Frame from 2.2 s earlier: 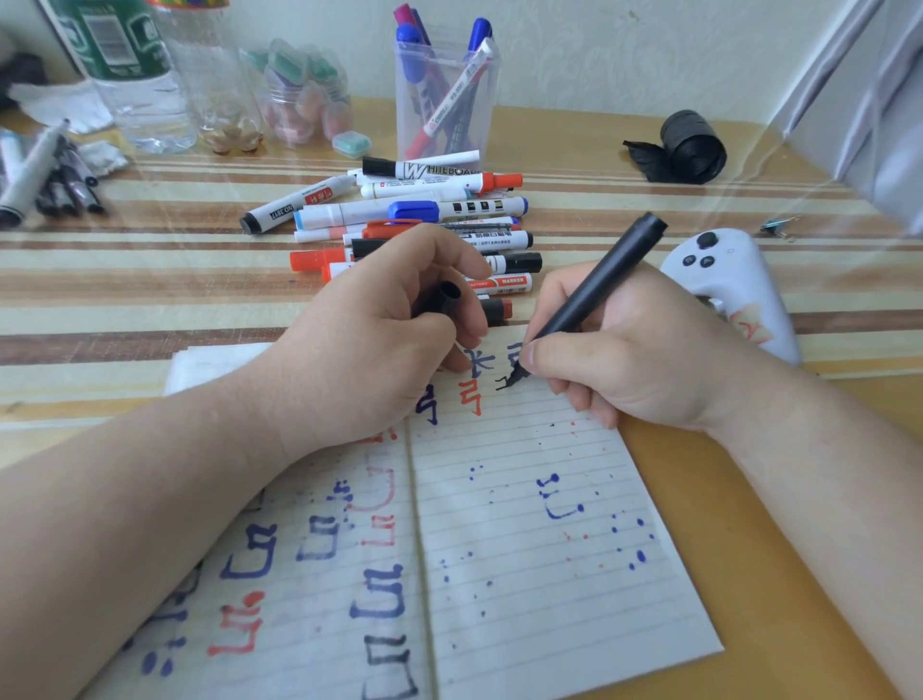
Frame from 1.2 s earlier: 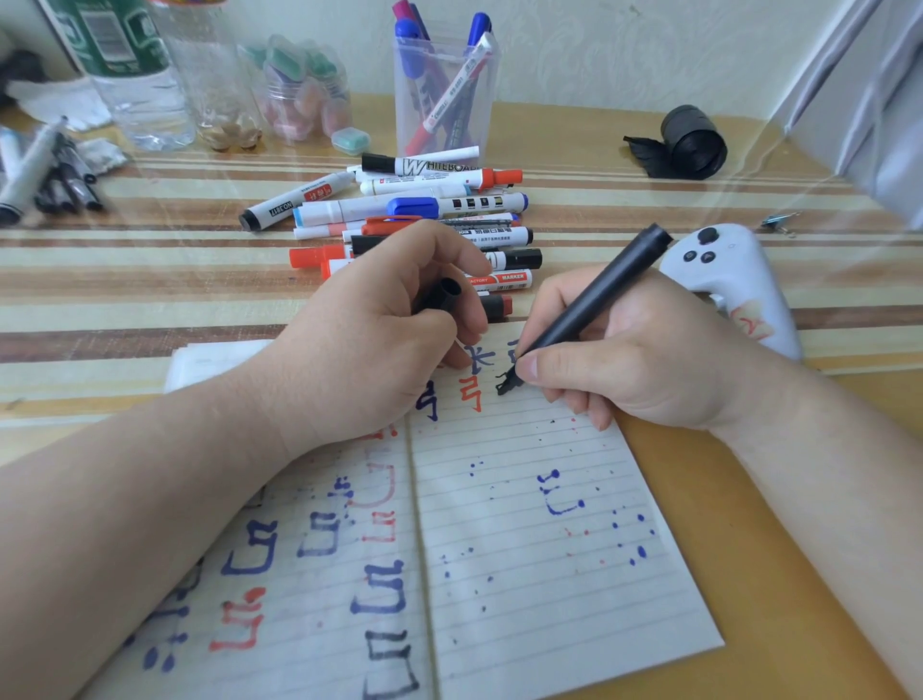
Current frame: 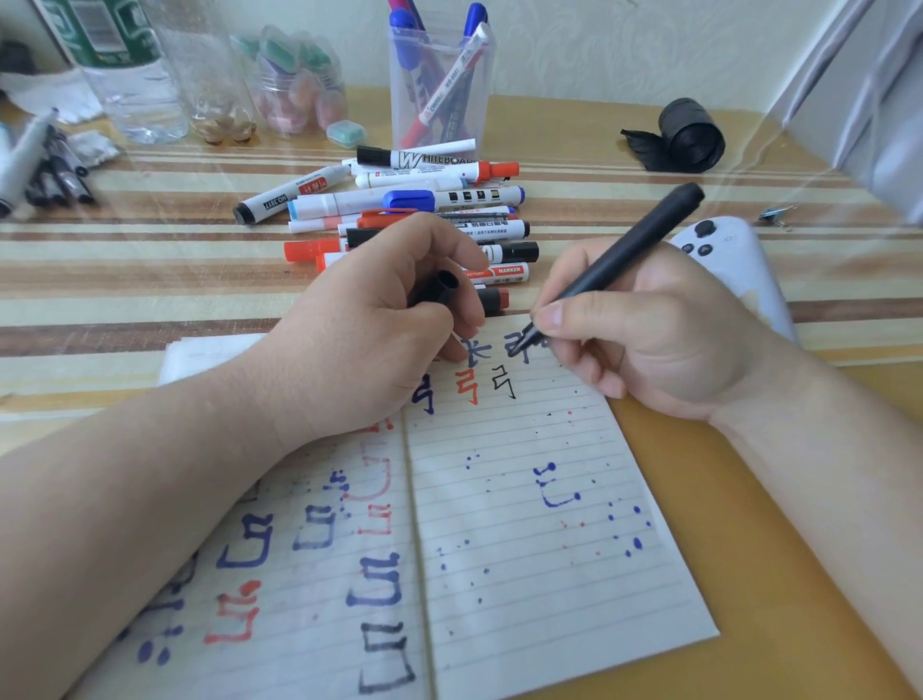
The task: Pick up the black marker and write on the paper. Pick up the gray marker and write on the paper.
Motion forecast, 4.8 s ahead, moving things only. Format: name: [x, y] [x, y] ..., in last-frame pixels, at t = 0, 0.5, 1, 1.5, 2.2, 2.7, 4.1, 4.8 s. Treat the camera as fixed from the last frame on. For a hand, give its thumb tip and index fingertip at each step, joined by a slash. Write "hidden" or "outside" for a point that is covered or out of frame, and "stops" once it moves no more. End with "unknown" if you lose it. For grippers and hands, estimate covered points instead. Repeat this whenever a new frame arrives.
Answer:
black marker: [611, 266] [633, 248] [594, 263] [580, 263] [466, 293] [464, 268] outside [446, 52]
black marker cap: [434, 287] [449, 306] [448, 299] [435, 273] [383, 286] hidden outside hidden
gray marker with red end: [489, 300] [489, 300] [489, 300] [489, 300] [489, 300] [489, 300] [489, 300] [423, 302]
left hand: [417, 322]/[481, 274] [425, 332]/[496, 274] [430, 329]/[489, 293] [478, 287]/[490, 268] [434, 244]/[413, 284] [410, 161]/[396, 258] [385, 194]/[381, 253] [262, 135]/[336, 217]
right hand: [536, 320]/[546, 322] [560, 280]/[544, 282] [528, 285]/[520, 273] [527, 289]/[515, 252] [521, 281]/[514, 294] [515, 253]/[540, 283] outside [478, 300]/[478, 284]

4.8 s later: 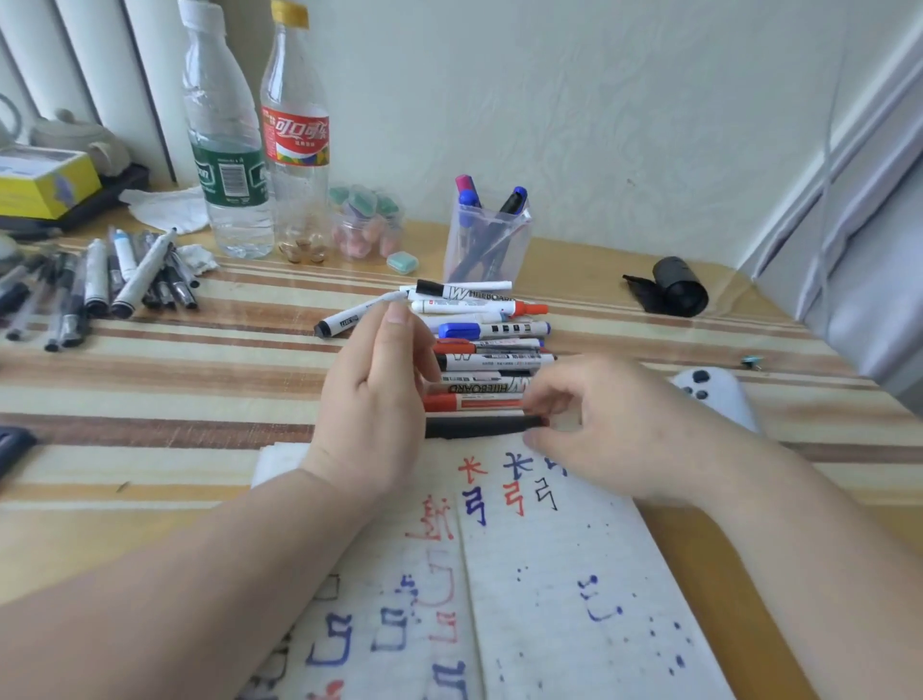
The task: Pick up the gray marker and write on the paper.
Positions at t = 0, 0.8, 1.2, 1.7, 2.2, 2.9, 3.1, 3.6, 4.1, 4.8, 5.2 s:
gray marker with red end: [479, 426] [598, 380] [620, 375] [658, 401] [637, 416] [632, 419] [633, 415] [633, 412] [640, 424] stops
left hand: [388, 304]/[425, 359] [556, 419]/[549, 426] [578, 408]/[581, 397] [487, 452]/[551, 395] [491, 450]/[544, 382] [489, 452]/[541, 389] [488, 452]/[541, 388] [484, 451]/[540, 391] stops
right hand: [523, 427]/[523, 413] [563, 384]/[570, 402] [601, 362]/[603, 391] [599, 422]/[588, 445] [580, 460]/[585, 466] [570, 460]/[589, 469] [578, 458]/[597, 468] [579, 450]/[596, 464] [580, 472]/[589, 477] [582, 475]/[590, 477] [580, 482]/[588, 480]

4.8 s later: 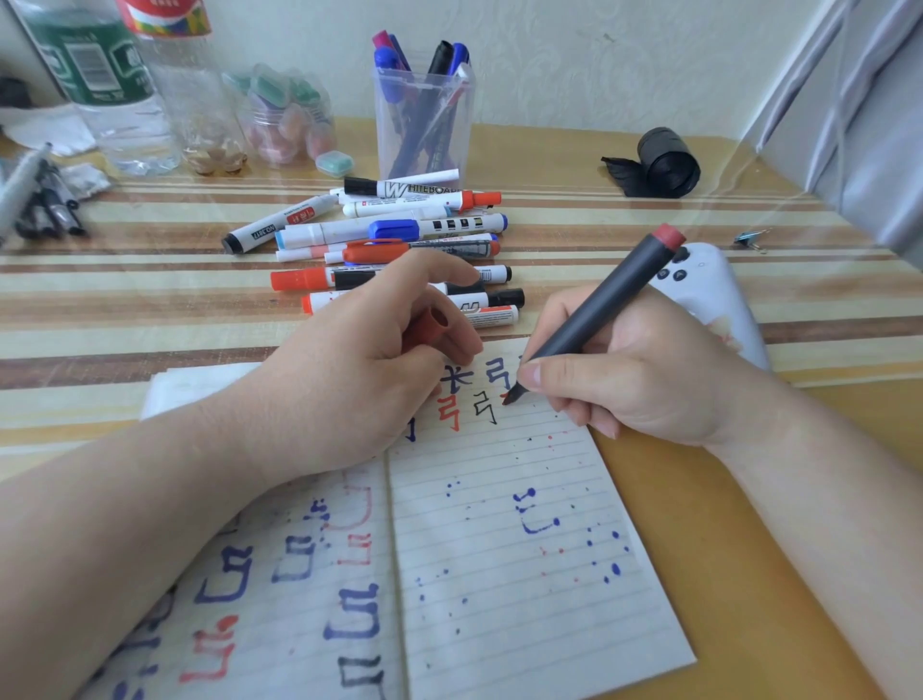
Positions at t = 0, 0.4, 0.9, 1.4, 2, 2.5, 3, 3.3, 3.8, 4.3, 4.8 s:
gray marker with red end: [597, 310] [595, 316] [596, 307] [625, 291] [617, 294] [592, 290] [586, 293] [580, 297] [493, 350] [545, 282] [530, 132]
dull red marker cap: [425, 328] [425, 327] [426, 326] [429, 329] [444, 339] [444, 322] [448, 316] [427, 313] [396, 351] [411, 305] [427, 254]
left hand: [408, 359]/[474, 284] [410, 358]/[473, 286] [412, 360]/[474, 286] [420, 357]/[479, 285] [434, 360]/[496, 238] [471, 344]/[467, 251] [501, 332]/[495, 316] [498, 318]/[493, 330] [456, 296]/[455, 348] [480, 257]/[447, 314] [301, 169]/[378, 265]
right hand: [522, 372]/[534, 375] [519, 380]/[531, 379] [527, 370]/[546, 374] [545, 347]/[550, 349] [559, 308]/[546, 305] [529, 318]/[524, 289] [552, 313]/[529, 285] [520, 333]/[504, 287] [529, 304]/[547, 351] [528, 316]/[540, 278] [533, 99]/[544, 123]

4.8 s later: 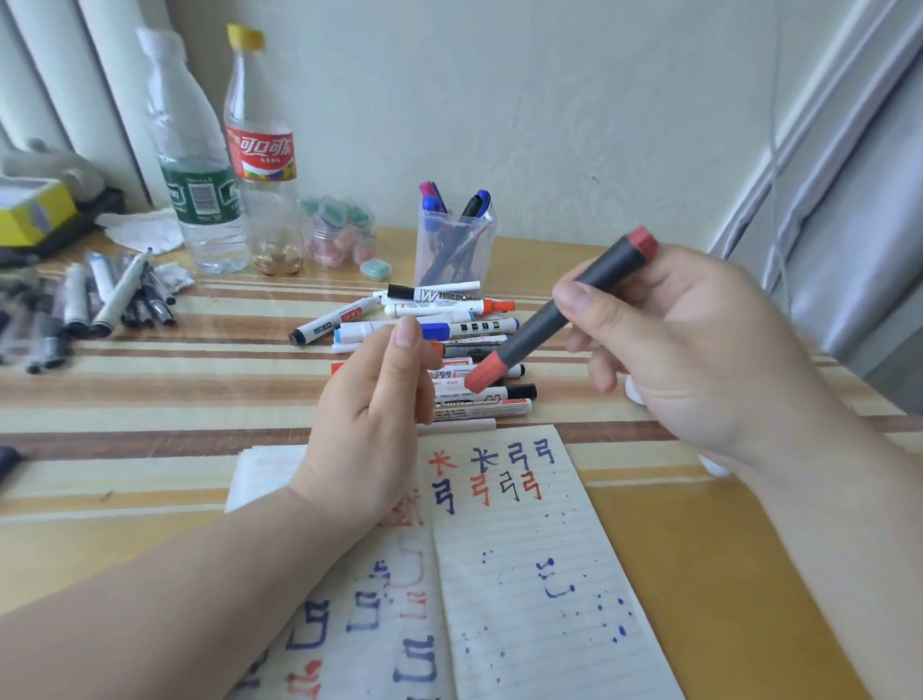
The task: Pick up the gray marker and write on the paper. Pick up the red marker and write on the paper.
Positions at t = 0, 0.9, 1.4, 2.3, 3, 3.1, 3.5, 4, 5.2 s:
gray marker with red end: [562, 309] [452, 186] [453, 226] stops
red and white whiteboard marker: [479, 410] [479, 410] [479, 410] [511, 358] [544, 343] [584, 320] [657, 385] [658, 394] [656, 436]
left hand: [403, 314]/[438, 372] [459, 358]/[439, 401] [441, 340]/[432, 390] [496, 387]/[480, 354] [525, 386]/[522, 394] [531, 387]/[523, 364] [571, 562]/[542, 421] [580, 588]/[537, 420] [557, 628]/[554, 463]
right hand: [562, 285]/[567, 294] [464, 162]/[456, 171] [485, 200]/[477, 192] [561, 351]/[549, 350] [527, 361]/[524, 373] [577, 322]/[584, 341] [597, 391]/[595, 411] [593, 414]/[592, 417] [587, 472]/[594, 477]

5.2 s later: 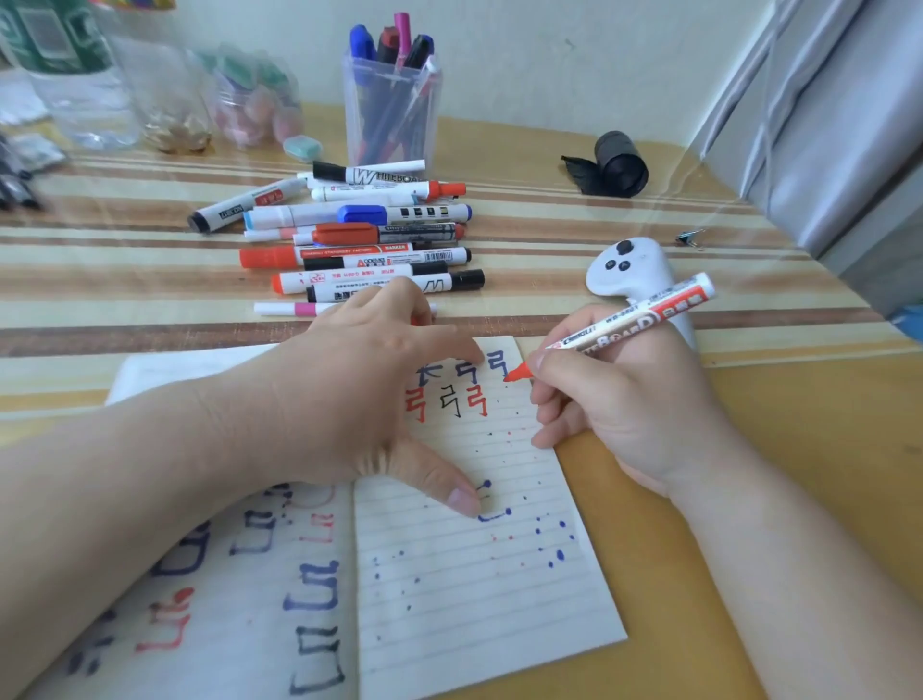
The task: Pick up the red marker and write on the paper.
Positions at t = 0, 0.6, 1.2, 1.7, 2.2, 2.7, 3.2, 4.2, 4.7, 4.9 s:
red and white whiteboard marker: [613, 326] [595, 317] [596, 315] [600, 314] [589, 321] [594, 325] [592, 326] [604, 321] [608, 318] [592, 321]
left hand: [484, 518]/[498, 355] [490, 512]/[502, 349] [489, 513]/[502, 348] [491, 508]/[500, 352] [490, 509]/[502, 352] [491, 510]/[499, 352] [491, 509]/[500, 350] [494, 513]/[501, 303] unknown
right hand: [531, 362]/[540, 367] [517, 349]/[533, 367] [529, 352]/[552, 363] [530, 355]/[548, 371] [517, 361]/[537, 374] [520, 363]/[535, 374] [517, 371]/[534, 381] [532, 361]/[543, 368] [564, 331]/[543, 327] [552, 327]/[544, 323]

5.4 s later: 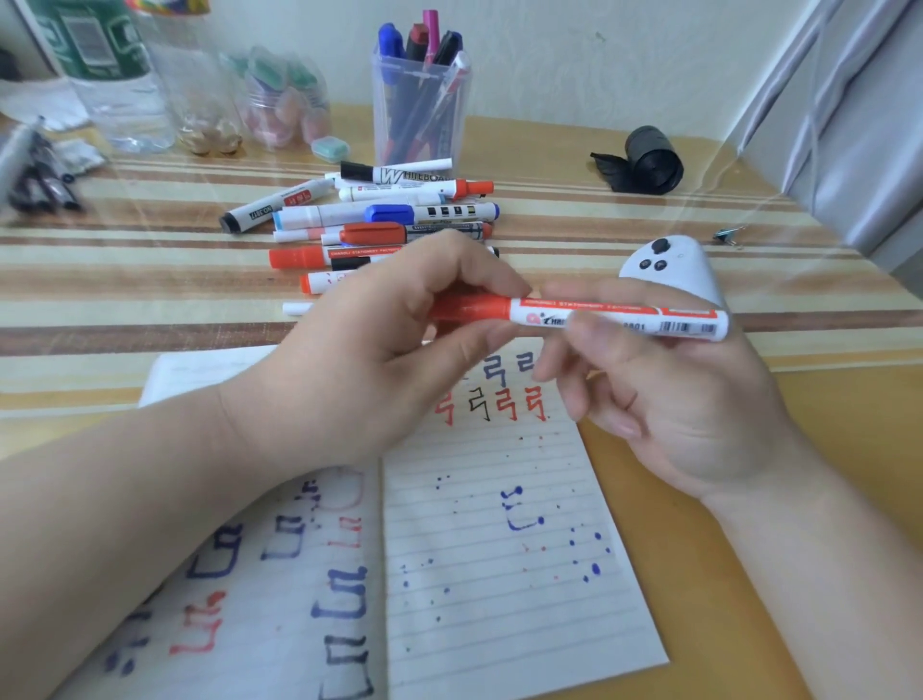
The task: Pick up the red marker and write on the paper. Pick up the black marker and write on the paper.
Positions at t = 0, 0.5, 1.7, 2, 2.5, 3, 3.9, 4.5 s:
red and white whiteboard marker: [591, 318] [476, 275] [440, 256] [487, 189] [500, 172] outside [396, 64] [396, 64]
bright red marker cap: [464, 307] [413, 275] [342, 249] [376, 249] [431, 249] outside hidden hidden
white marker with black cap: [446, 285] [446, 285] [446, 285] [446, 285] [446, 285] [446, 285] [446, 285] [416, 289]
left hand: [508, 324]/[520, 283] [417, 213]/[416, 285] [407, 203]/[393, 250] [444, 229]/[417, 274] [392, 293]/[367, 334] [393, 303]/[355, 307] [263, 226]/[280, 249] [335, 292]/[315, 284]
right hand: [586, 307]/[539, 287] [503, 238]/[525, 288] [473, 237]/[494, 249] [481, 205]/[467, 202] [510, 142]/[577, 11] outside [456, 291]/[443, 281] [489, 296]/[475, 280]

